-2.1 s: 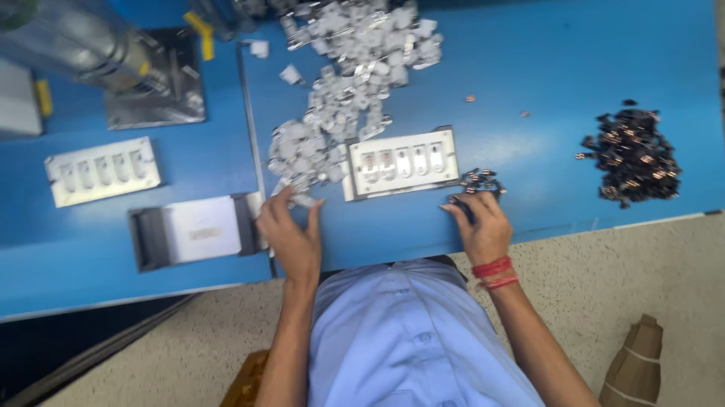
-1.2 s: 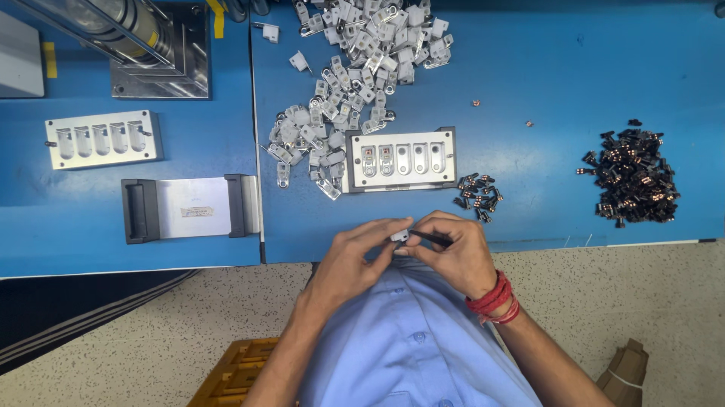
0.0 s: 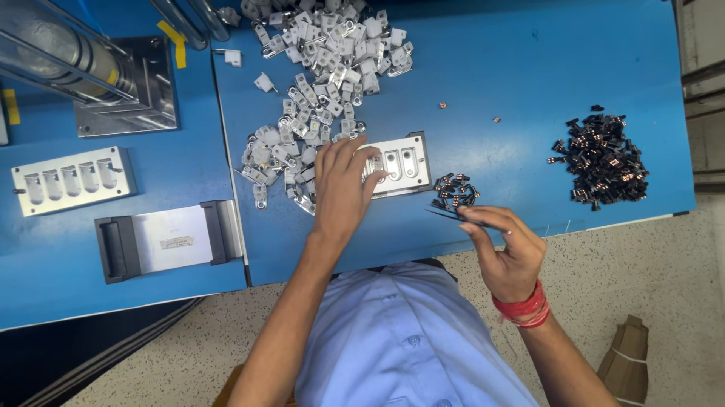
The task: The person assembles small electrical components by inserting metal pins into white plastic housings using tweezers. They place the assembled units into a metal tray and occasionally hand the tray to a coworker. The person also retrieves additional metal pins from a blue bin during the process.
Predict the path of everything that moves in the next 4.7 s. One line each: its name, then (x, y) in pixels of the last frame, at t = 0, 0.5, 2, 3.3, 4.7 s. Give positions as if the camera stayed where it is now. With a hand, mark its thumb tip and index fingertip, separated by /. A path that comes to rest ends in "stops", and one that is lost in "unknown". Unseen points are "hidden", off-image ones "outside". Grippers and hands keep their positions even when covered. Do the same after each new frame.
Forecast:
black tweezers: (451, 215) (444, 201) (419, 231) (414, 227) (474, 188)
five-slot metal tray: (387, 166) (387, 166) (387, 166) (387, 166) (346, 186)
white plastic housing: (375, 165) (375, 165) (375, 165) (375, 165) (347, 184)
white plastic housing: hidden (272, 205) (396, 229) (394, 163) (370, 185)
white plastic housing: (306, 205) (306, 205) (306, 205) (379, 241) (392, 186)
left hand: (385, 174)/(373, 149) (284, 208)/(272, 203) (376, 274)/(368, 225) (383, 249)/(386, 223) (339, 208)/(338, 190)
right hand: (463, 225)/(469, 211) (429, 203)/(438, 188) (392, 239)/(396, 213) (385, 235)/(391, 226) (444, 203)/(458, 160)

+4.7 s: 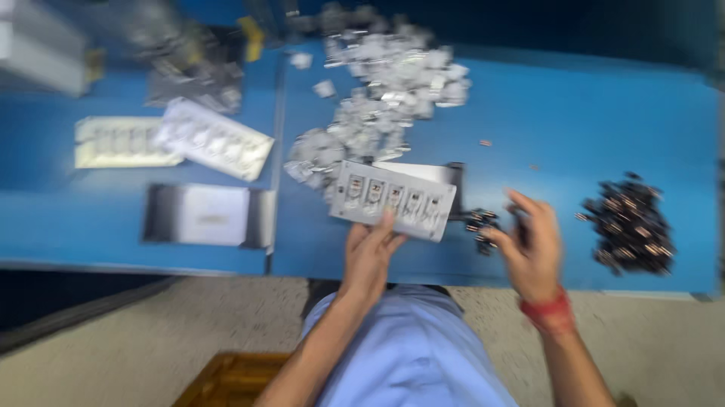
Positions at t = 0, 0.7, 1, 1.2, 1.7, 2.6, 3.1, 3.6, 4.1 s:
black tweezers: (520, 226) (474, 256) (511, 284) (524, 298) (525, 261) (471, 253) (440, 258) (434, 259) (418, 250)
five-slot metal tray: (393, 200) (204, 220) (217, 213) (217, 213) (217, 213) (217, 213) (217, 213) hidden hidden
five-slot metal tray: (215, 139) (215, 139) (243, 163) (396, 172) (448, 179) (421, 172) stops
white plastic housing: (394, 199) (203, 219) (210, 216) (214, 215) (214, 215) (214, 215) hidden hidden hidden
white plastic housing: (413, 205) (226, 220) (224, 217) (222, 214) (222, 214) (222, 214) (222, 214) hidden hidden
white plastic housing: (433, 210) (248, 221) (243, 218) (240, 216) (233, 213) (233, 213) (233, 213) hidden hidden
left hand: (384, 219)/(383, 203) (201, 217)/(183, 187) (244, 167)/(271, 131) (380, 213)/(399, 143) (425, 209)/(453, 151) (342, 196)/(337, 180) (388, 242)/(390, 218) (404, 251)/(408, 232) (393, 249)/(410, 224)
right hand: (486, 235)/(509, 197) (450, 253)/(459, 232) (489, 279)/(499, 263) (504, 285)/(512, 275) (506, 255)/(514, 248) (450, 249)/(460, 240) (405, 269)/(418, 258) (444, 276)/(450, 267) (420, 279)/(428, 266)

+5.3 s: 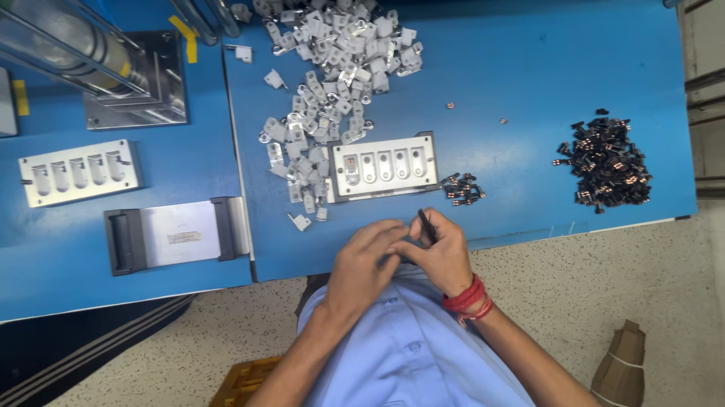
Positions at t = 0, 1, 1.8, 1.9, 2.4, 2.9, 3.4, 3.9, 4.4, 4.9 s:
black tweezers: (427, 226) (410, 242) (472, 212) (469, 211) (423, 252) (416, 246) (419, 237) (529, 233) (485, 206) (421, 232)
white plastic housing: hidden (385, 234) (367, 167) stops
white plastic housing: (322, 211) (322, 211) (322, 211) (322, 211) (370, 229) (371, 238) (381, 220) (383, 165) stops
white plastic housing: (300, 222) (300, 222) (300, 222) (309, 219) (301, 223) (301, 223) (301, 223) (336, 205) (331, 239) (385, 245)
left hand: (396, 252)/(400, 230) (392, 242)/(400, 218) (305, 239)/(291, 222) (320, 245)/(304, 221) (374, 238)/(364, 233) (383, 240)/(387, 220) (384, 228)/(388, 204) (351, 208)/(335, 195) (338, 246)/(327, 234) (399, 251)/(396, 231)
right hand: (393, 244)/(414, 238) (416, 263)/(415, 249) (449, 214)/(465, 200) (444, 212)/(465, 200) (403, 259)/(402, 253) (417, 254)/(412, 243) (433, 253)/(435, 247) (514, 224)/(505, 217) (465, 208)/(479, 205) (391, 244)/(400, 238)

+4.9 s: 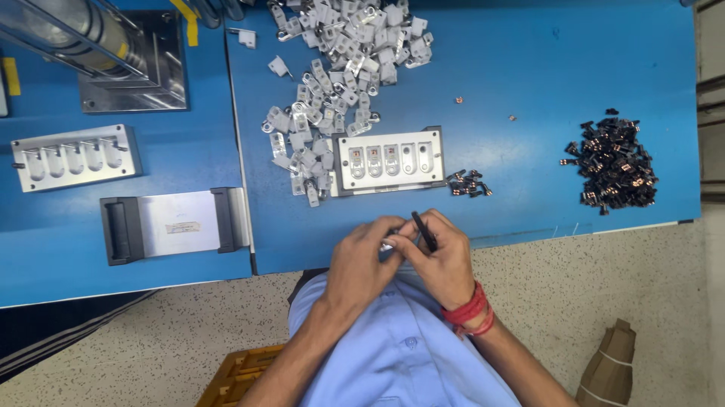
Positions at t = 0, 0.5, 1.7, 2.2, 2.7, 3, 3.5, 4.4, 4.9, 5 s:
black tweezers: (424, 231) (429, 248) (394, 249) (418, 178) (524, 195) (498, 206) (426, 222) (409, 217) (388, 241) (394, 239)
white plastic housing: (387, 244) (384, 242) (371, 240) (394, 182) (397, 159) stops
white plastic housing: hidden hidden hidden (294, 203) (307, 222) (342, 235) (369, 221) (334, 235) (339, 237) (339, 239)
left hand: (400, 249)/(398, 229) (391, 247)/(395, 220) (375, 249)/(385, 224) (300, 221)/(300, 193) (318, 227)/(307, 218) (359, 239)/(354, 222) (381, 226)/(380, 205) (356, 229)/(355, 228) (369, 231)/(363, 222) (370, 232)/(364, 220)
right hand: (393, 242)/(401, 237) (404, 250)/(407, 243) (408, 266)/(410, 261) (393, 191)/(408, 165) (497, 190)/(510, 176) (480, 201)/(488, 192) (404, 222)/(408, 216) (388, 222)/(396, 207) (380, 239)/(375, 210) (380, 240)/(378, 213)

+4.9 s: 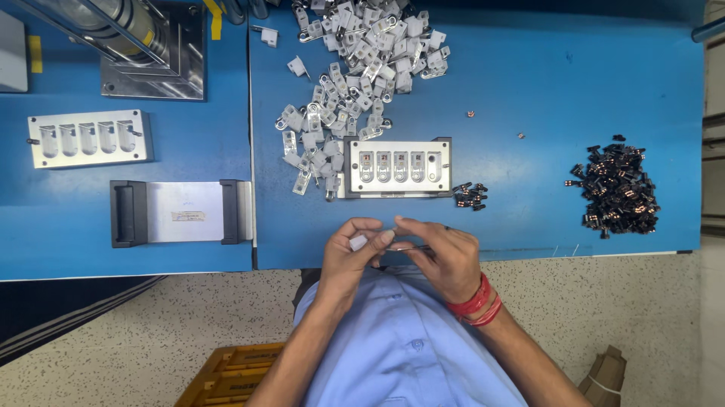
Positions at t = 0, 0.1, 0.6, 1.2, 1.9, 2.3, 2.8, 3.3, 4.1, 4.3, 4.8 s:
black tweezers: (410, 249) (417, 247) (424, 240) (441, 250) (439, 248) (469, 175) (488, 232) (420, 238) (408, 261) (437, 249) (514, 218)
five-slot metal tray: (400, 166) (400, 166) (400, 166) (400, 166) (400, 166) (402, 171) (145, 247) (153, 211) (168, 208) stops
five-slot metal tray: (87, 139) (87, 139) (87, 139) (87, 139) (87, 139) (87, 139) (87, 139) (87, 139) (152, 158) (382, 169) (398, 157)
white plastic housing: (367, 166) (367, 166) (367, 166) (367, 166) (367, 166) (370, 172) (99, 248) (102, 215) (124, 208) stops
white plastic housing: (384, 166) (384, 166) (384, 166) (384, 166) (384, 166) (387, 171) (123, 247) (128, 212) (146, 207) stops
white plastic housing: (401, 166) (401, 166) (401, 166) (401, 166) (401, 166) (404, 170) (146, 246) (151, 212) (167, 207) stops
white plastic housing: (418, 166) (418, 166) (418, 166) (418, 166) (418, 166) (422, 171) (166, 247) (170, 210) (187, 206) stops
white plastic housing: (358, 242) (357, 244) (363, 237) (377, 240) (412, 244) (436, 168) (196, 238) (209, 206) stops
left hand: (388, 237)/(382, 228) (390, 238)/(382, 226) (380, 241)/(374, 222) (386, 246)/(389, 227) (416, 285)/(415, 220) (400, 187)/(397, 175) (133, 263)/(132, 247) (144, 230)/(142, 216) (146, 195)/(147, 124) (368, 204)/(387, 132) (343, 71)/(351, 40)
right hand: (402, 246)/(400, 217) (402, 248)/(403, 221) (406, 247)/(415, 219) (429, 254)/(429, 245) (416, 253)/(425, 227) (444, 179)/(462, 150) (469, 231)/(473, 213) (401, 238)/(404, 219) (392, 256)/(391, 244) (420, 245)/(419, 233) (489, 216)/(502, 206)

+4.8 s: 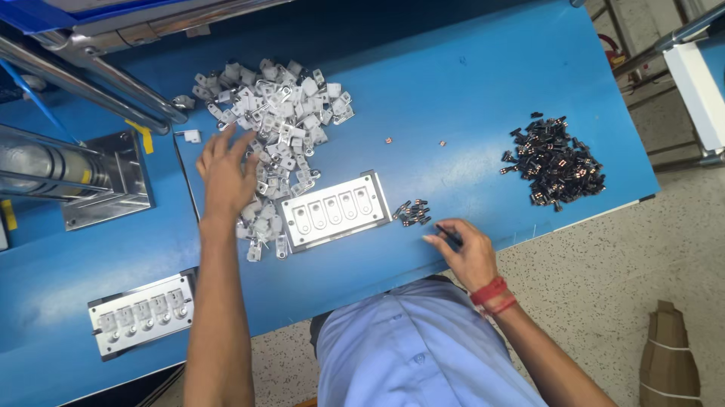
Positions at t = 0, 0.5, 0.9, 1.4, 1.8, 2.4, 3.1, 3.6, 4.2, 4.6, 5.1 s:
black tweezers: (450, 236) (404, 254) (406, 266) (349, 250) (357, 276) (358, 266) (357, 276) (326, 278) (371, 263) (364, 276) (358, 272)
white plastic housing: hidden hidden hidden (274, 284) (271, 289) (282, 296) (284, 291) (273, 281) (244, 237) stops
white plastic housing: hidden hidden hidden hidden hidden (288, 271) (288, 271) (293, 271) (299, 272) (302, 278) (308, 280)
small black metal pin: hidden hidden hidden (326, 259) (324, 282) (326, 277) hidden hidden hidden hidden hidden
small black metal pin: hidden (370, 249) (370, 249) (370, 249) (370, 249) (370, 249) (370, 249) (370, 249) (370, 249) (354, 280) hidden
left hand: (256, 158)/(254, 132) (261, 191)/(252, 164) (258, 232)/(254, 216) (300, 280)/(308, 257) (314, 287)/(317, 260) (323, 295)/(322, 263) (327, 287)/(324, 267) (310, 279)/(312, 254) (308, 275)/(288, 267) (310, 284)/(303, 265) (319, 281)/(319, 260)
right hand: (426, 241)/(438, 228) (386, 257)/(394, 247) (391, 273)/(391, 262) (327, 270)/(330, 256) (328, 289)/(331, 273) (329, 287)/(334, 276) (345, 286)/(342, 277) (344, 296)/(339, 284) (356, 270)/(359, 255) (343, 289)/(340, 279) (347, 278)/(344, 271)

